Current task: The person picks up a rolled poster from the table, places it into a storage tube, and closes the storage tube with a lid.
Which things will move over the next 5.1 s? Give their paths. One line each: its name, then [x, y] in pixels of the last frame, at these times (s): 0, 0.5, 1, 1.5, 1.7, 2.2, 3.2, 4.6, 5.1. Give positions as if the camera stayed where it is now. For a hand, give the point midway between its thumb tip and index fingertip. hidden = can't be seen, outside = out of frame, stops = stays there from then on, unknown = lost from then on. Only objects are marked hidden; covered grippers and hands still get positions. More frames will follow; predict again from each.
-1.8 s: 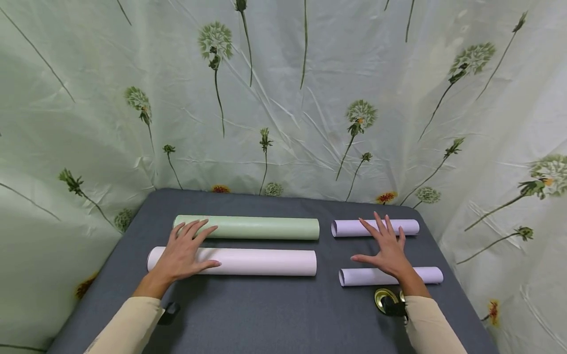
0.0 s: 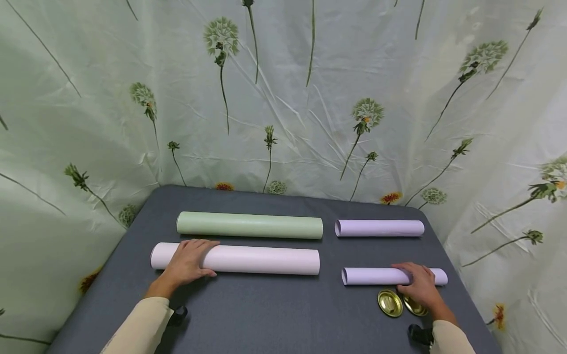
pale pink storage tube: [236, 259] [236, 258] [236, 259] [235, 259] [236, 259] [231, 255] [223, 246] stops
rolled lavender poster: [394, 276] [394, 276] [394, 275] [393, 265] [393, 263] [393, 257] [383, 248] [369, 248] [361, 247]
left hand: [213, 260] [213, 260] [214, 260] [214, 261] [214, 261] [209, 257] [200, 248] stops
right hand: [395, 279] [394, 279] [395, 277] [393, 268] [394, 266] [392, 259] [383, 251] [369, 249] [362, 250]

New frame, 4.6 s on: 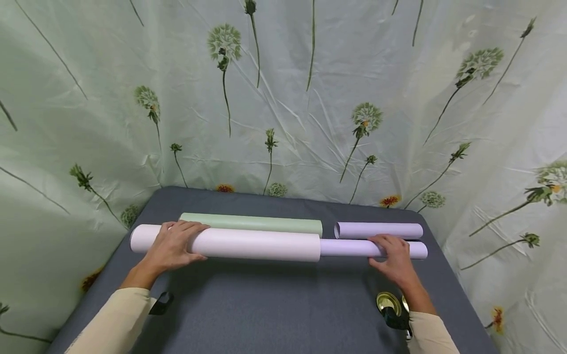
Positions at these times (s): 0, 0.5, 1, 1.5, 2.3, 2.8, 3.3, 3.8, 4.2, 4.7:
rolled lavender poster: [368, 249] [360, 248] [351, 247] [344, 247] [333, 247] [329, 247] stops
right hand: [368, 251] [361, 251] [353, 250] [346, 250] [335, 250] [330, 250] [325, 251] stops

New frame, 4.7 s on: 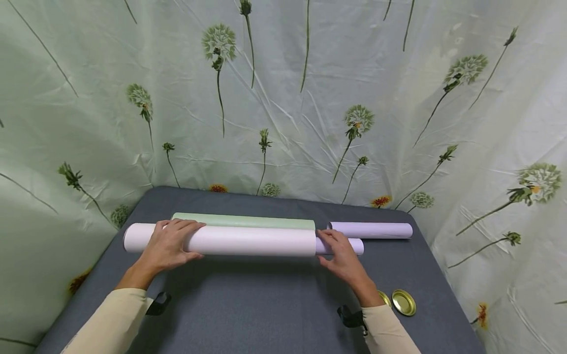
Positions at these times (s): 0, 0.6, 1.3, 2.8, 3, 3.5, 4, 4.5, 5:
right hand: [317, 247] [341, 243] [362, 247] [357, 251] [358, 250] [352, 249] [346, 249] [337, 249] [332, 249]

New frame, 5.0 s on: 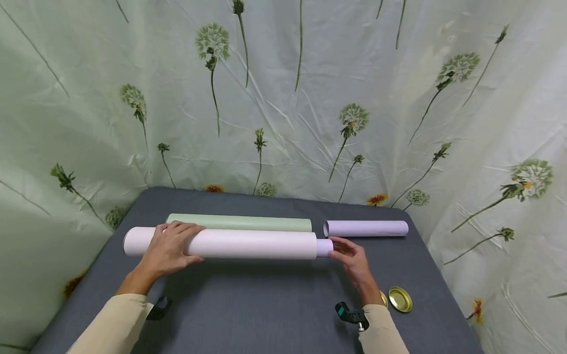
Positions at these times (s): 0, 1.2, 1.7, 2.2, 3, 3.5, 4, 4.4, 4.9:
right hand: [328, 248] [316, 248] [315, 248] [313, 249] [343, 255] [376, 265] [401, 286] [404, 297] [399, 302]

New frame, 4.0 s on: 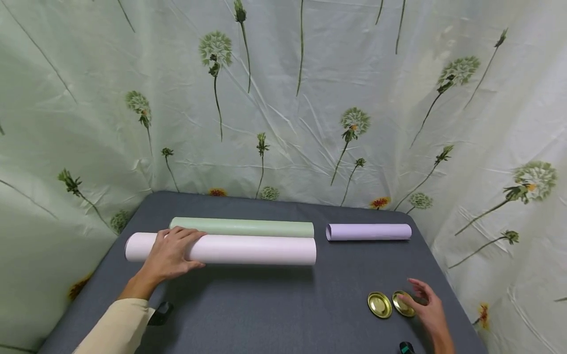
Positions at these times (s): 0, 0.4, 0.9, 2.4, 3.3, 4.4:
round gold metal lid: [404, 304] [404, 304] [404, 303] [401, 293] [377, 278] [353, 266]
right hand: [404, 289] [408, 301] [403, 306] [399, 292] [374, 279] [348, 266]

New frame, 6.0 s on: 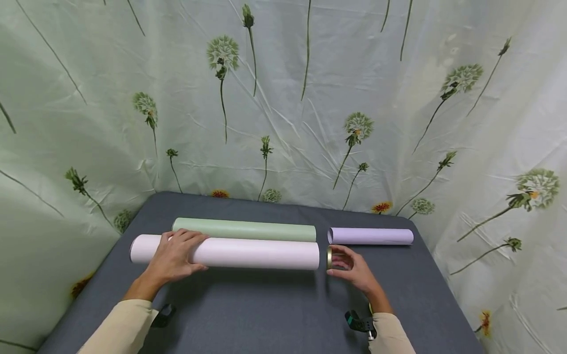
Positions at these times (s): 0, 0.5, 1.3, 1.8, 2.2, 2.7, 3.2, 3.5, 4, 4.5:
right hand: [327, 261] [325, 259] [321, 258] [319, 258] [318, 259] [318, 260] [318, 264] stops

